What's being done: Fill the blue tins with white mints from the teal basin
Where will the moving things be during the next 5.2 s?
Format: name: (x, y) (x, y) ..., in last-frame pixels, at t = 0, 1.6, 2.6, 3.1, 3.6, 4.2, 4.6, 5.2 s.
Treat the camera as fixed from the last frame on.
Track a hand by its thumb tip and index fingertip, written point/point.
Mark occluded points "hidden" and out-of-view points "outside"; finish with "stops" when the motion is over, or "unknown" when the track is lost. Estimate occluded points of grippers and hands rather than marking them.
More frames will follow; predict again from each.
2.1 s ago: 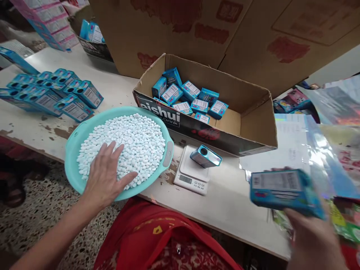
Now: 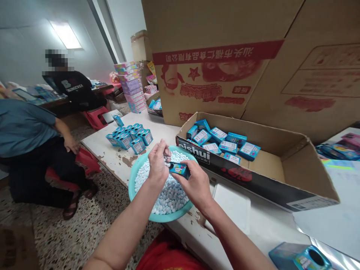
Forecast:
blue mint tin: (299, 257) (308, 253) (177, 170) (176, 167) (177, 166) (179, 165) (180, 166) (202, 165)
blue mint tin: (179, 170) (242, 199) stops
left hand: (166, 137)/(167, 147) (177, 180)/(175, 178) (160, 139)/(161, 146) (169, 143)/(164, 144) (172, 140)/(168, 144) (174, 139)/(173, 141) (175, 140)/(176, 143) (181, 168)/(177, 166)
right hand: (174, 172)/(179, 164) (297, 246)/(330, 259) (171, 172)/(176, 166) (169, 172)/(174, 163) (170, 170)/(174, 160) (170, 169)/(175, 162) (172, 169)/(177, 161) (193, 164)/(201, 156)

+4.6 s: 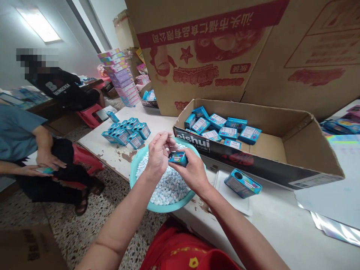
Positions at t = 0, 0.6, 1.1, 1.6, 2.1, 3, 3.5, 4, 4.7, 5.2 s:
blue mint tin: (178, 158) (201, 155) (187, 156) (173, 159) (175, 158) (173, 156) (173, 160) (238, 175) (307, 226) (307, 226)
blue mint tin: (242, 184) (242, 184) (242, 184) (242, 184) (242, 184) (242, 184) (242, 184) (242, 184) (242, 184) (224, 176)
left hand: (169, 132)/(171, 134) (180, 160)/(176, 158) (165, 146)/(163, 150) (160, 132)/(158, 137) (164, 131)/(161, 137) (172, 131)/(166, 136) (172, 130)/(165, 135) (152, 149)/(154, 153) (167, 150)/(170, 155) (197, 134)/(199, 151)
right hand: (169, 162)/(174, 153) (190, 155)/(199, 146) (180, 158)/(186, 150) (167, 165)/(171, 155) (168, 163)/(173, 154) (165, 163)/(171, 152) (167, 164)/(172, 154) (224, 181)/(235, 167) (298, 222)/(347, 231) (222, 182)/(228, 176)

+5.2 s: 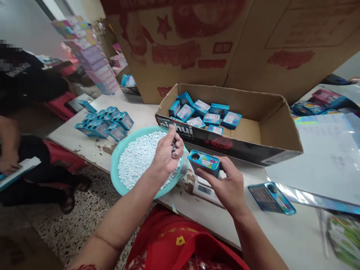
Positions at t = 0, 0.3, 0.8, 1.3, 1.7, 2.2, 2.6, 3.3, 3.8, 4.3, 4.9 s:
blue mint tin: (204, 164) (175, 156) (169, 155) (179, 155) (191, 156) (221, 166) stops
left hand: (174, 123)/(178, 141) (164, 118)/(167, 134) (154, 127)/(171, 124) (159, 137)/(170, 134) (164, 155)/(166, 140) (164, 166)/(165, 154) (158, 152)/(157, 148) (154, 148)/(152, 148) (167, 148)/(167, 148) (219, 159)/(219, 160) (197, 145)/(191, 145)
right hand: (201, 169)/(207, 163) (170, 160)/(174, 155) (163, 161)/(167, 153) (175, 159)/(180, 154) (188, 161)/(194, 153) (218, 170)/(230, 161) (241, 199)/(252, 191) (236, 214)/(240, 207) (237, 217)/(241, 210) (240, 216)/(242, 210) (240, 216)/(243, 210)

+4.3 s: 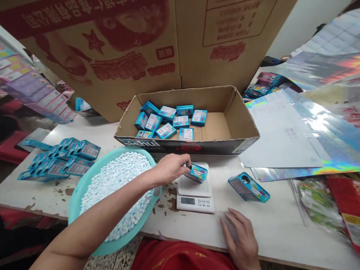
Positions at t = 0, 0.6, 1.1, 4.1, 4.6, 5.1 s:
blue mint tin: (150, 109) (150, 109) (150, 109) (151, 109) (147, 105) (175, 195)
left hand: (189, 168)/(190, 169) (161, 161)/(157, 162) (176, 169)/(178, 171) (147, 108)/(145, 106) (138, 105)/(135, 109) (140, 202)/(133, 201)

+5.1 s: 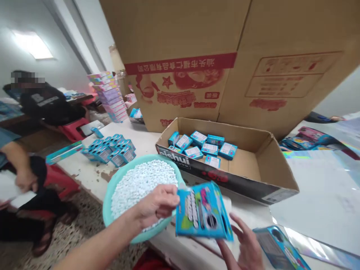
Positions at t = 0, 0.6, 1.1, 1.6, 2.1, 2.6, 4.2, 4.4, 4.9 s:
blue mint tin: (202, 211) (216, 242) (178, 194) (154, 185) (151, 183) (153, 183) (174, 178) (168, 175) (157, 180)
left hand: (181, 200)/(169, 199) (152, 184)/(153, 182) (159, 183)/(156, 182) (137, 163)/(140, 166) (135, 158)/(136, 164) (135, 154)/(139, 163) (164, 186)/(163, 184) (160, 193)/(158, 192) (137, 162)/(138, 166)
right hand: (227, 239)/(241, 216) (218, 239)/(220, 225) (172, 191)/(181, 183) (148, 191)/(153, 185) (145, 188)/(148, 181) (145, 187)/(148, 180) (166, 180)/(173, 170) (162, 178)/(169, 168) (149, 184)/(155, 176)

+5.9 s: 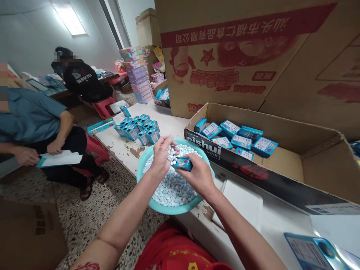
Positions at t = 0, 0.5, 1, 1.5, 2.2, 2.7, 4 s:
blue mint tin: (182, 164) (184, 164) (185, 163) (185, 163) (188, 168) (258, 191) (253, 198)
left hand: (176, 135)/(171, 140) (181, 135)/(176, 141) (180, 136)/(177, 141) (179, 135)/(176, 140) (191, 140)/(189, 145) (177, 176)/(176, 167) (190, 171)/(188, 166)
right hand: (177, 167)/(180, 159) (179, 167)/(182, 159) (179, 168)/(183, 159) (179, 167)/(181, 158) (181, 173)/(184, 163) (249, 189)/(258, 186) (253, 211)/(271, 207)

